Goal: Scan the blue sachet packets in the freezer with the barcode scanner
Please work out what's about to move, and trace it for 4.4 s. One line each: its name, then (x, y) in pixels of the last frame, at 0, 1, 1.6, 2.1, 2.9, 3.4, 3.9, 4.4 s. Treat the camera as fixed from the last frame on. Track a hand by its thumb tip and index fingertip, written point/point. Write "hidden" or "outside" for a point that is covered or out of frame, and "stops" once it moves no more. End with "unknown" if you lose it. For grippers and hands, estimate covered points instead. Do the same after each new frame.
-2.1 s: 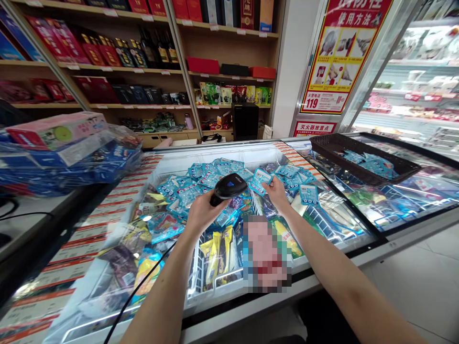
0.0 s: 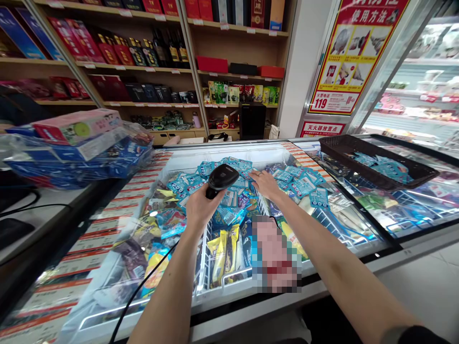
black handheld barcode scanner: (222, 178) (227, 180) (233, 181) (235, 182) (238, 184) (238, 184) (232, 183) (228, 180)
blue sachet packet: (250, 174) (253, 181) (264, 177) (264, 177) (264, 177) (265, 177) (286, 170) (294, 175)
left hand: (225, 190)/(217, 189) (229, 192)/(221, 192) (234, 194)/(227, 195) (237, 196)/(230, 198) (240, 198)/(232, 198) (240, 198)/(232, 197) (234, 194)/(226, 194) (230, 192)/(221, 192)
right hand: (254, 182)/(249, 174) (259, 187)/(264, 174) (264, 183)/(270, 188) (264, 184)/(271, 189) (264, 184)/(270, 189) (264, 184)/(270, 189) (288, 173)/(291, 170) (292, 177)/(295, 168)

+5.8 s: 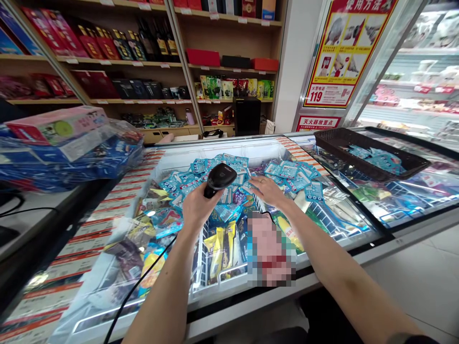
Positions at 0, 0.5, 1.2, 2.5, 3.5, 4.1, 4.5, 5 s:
black handheld barcode scanner: (221, 177) (221, 178) (227, 179) (232, 181) (214, 174) (210, 173) stops
blue sachet packet: (250, 185) (254, 187) (255, 176) (256, 175) (281, 171) (270, 177) stops
left hand: (223, 190)/(214, 191) (224, 190)/(214, 192) (229, 193)/(222, 191) (234, 193)/(225, 195) (218, 187)/(209, 189) (214, 186)/(206, 187) stops
right hand: (252, 188)/(250, 181) (253, 196)/(256, 181) (259, 179)/(261, 178) (259, 179)/(260, 178) (276, 174)/(277, 168) (266, 178)/(265, 172) (248, 180)/(242, 170) (245, 178)/(239, 172)

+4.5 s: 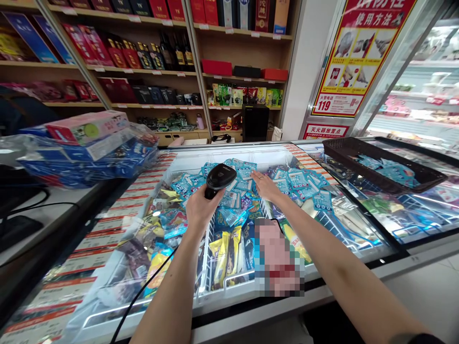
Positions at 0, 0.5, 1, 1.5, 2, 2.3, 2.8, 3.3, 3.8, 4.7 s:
black handheld barcode scanner: (220, 178) (222, 179) (224, 179) (228, 180) (234, 181) (237, 184) (237, 184) (236, 183) (233, 181) (230, 180)
blue sachet packet: (245, 175) (247, 180) (246, 187) (256, 179) (257, 180) (257, 180) (258, 180) (258, 180) (270, 175) (282, 178)
left hand: (224, 190)/(216, 191) (224, 190)/(216, 191) (226, 191)/(218, 191) (231, 192)/(223, 190) (237, 194)/(230, 194) (240, 196)/(232, 197) (239, 196)/(231, 198) (238, 196)/(231, 198) (236, 193)/(227, 192) (233, 191)/(224, 192)
right hand: (257, 185)/(251, 175) (254, 183)/(249, 177) (252, 195)/(248, 181) (260, 182)/(264, 186) (260, 185)/(265, 189) (260, 184)/(264, 188) (260, 185)/(265, 189) (260, 185)/(266, 189) (273, 179)/(275, 174) (260, 196)/(249, 191)

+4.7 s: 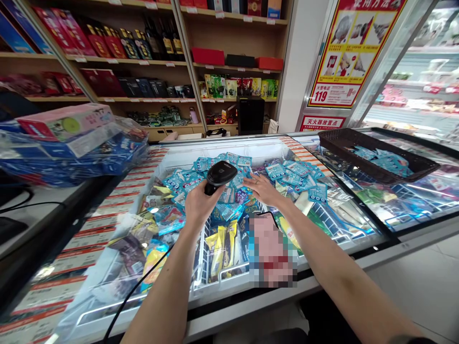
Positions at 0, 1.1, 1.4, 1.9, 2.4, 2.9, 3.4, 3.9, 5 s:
black handheld barcode scanner: (221, 175) (223, 175) (223, 176) (225, 176) (230, 178) (232, 179) (232, 179) (231, 178) (222, 175)
blue sachet packet: (242, 194) (247, 195) (252, 191) (263, 173) (266, 172) (265, 173) (265, 173) (267, 171) (275, 172)
left hand: (224, 186)/(216, 187) (226, 188)/(217, 186) (225, 188)/(217, 188) (227, 188)/(221, 190) (233, 192)/(227, 193) (234, 192)/(227, 195) (234, 192)/(227, 195) (233, 192)/(226, 192) (225, 188)/(217, 188)
right hand: (254, 191)/(242, 185) (256, 201)/(240, 186) (257, 201)/(251, 183) (266, 176)/(268, 172) (265, 179)/(270, 176) (266, 179)/(272, 178) (266, 180)/(271, 177) (269, 177)/(271, 172) (278, 176)/(282, 167)

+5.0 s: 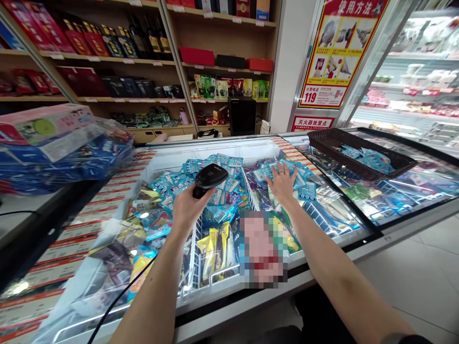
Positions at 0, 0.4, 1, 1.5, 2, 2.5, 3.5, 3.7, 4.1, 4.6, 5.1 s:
blue sachet packet: hidden (232, 186) (232, 186) (235, 186) (236, 186) (247, 171) (248, 177) (248, 176) (247, 174) (249, 173) (272, 170)
left hand: (213, 190)/(206, 191) (212, 191)/(205, 189) (211, 190)/(204, 191) (211, 190)/(204, 191) (212, 190)/(204, 191) (211, 190)/(204, 192) (214, 190)/(209, 193) (218, 191)/(212, 196) (220, 192)/(215, 197) (218, 192)/(212, 196) (217, 193)/(210, 194)
right hand: (268, 177)/(272, 168) (233, 194)/(230, 181) (230, 191)/(236, 185) (234, 191)/(236, 178) (231, 191)/(240, 182) (250, 173)/(254, 168) (252, 176)/(257, 167) (252, 176)/(254, 166) (252, 176)/(254, 165) (255, 174)/(257, 163) (271, 172)/(279, 166)

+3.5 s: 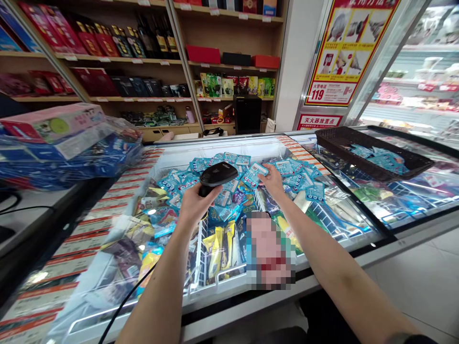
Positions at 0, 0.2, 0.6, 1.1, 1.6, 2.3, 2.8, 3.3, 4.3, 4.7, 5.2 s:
black handheld barcode scanner: (217, 176) (222, 177) (223, 178) (223, 178) (222, 178) (204, 173) (201, 174) (192, 172) (219, 181) (224, 183) (226, 184)
blue sachet packet: (254, 176) (254, 174) (254, 172) (256, 172) (279, 169) (270, 172) (270, 172) (270, 172) hidden hidden hidden
blue sachet packet: hidden hidden hidden hidden hidden hidden (226, 185) (226, 185) (253, 177) stops
left hand: (222, 188)/(216, 191) (225, 190)/(219, 194) (227, 191)/(221, 195) (225, 190)/(219, 195) (224, 192)/(217, 192) (209, 185)/(200, 188) (204, 187)/(197, 188) (197, 186)/(190, 188) (221, 195)/(214, 197) (226, 197)/(219, 198) (227, 198)/(220, 199)
right hand: (259, 175)/(263, 165) (258, 174)/(261, 165) (259, 174)/(261, 164) (262, 173)/(264, 162) (278, 170)/(286, 165) (278, 174)/(279, 169) (241, 188)/(237, 182) (219, 208)/(223, 186) (256, 181)/(256, 174) stops

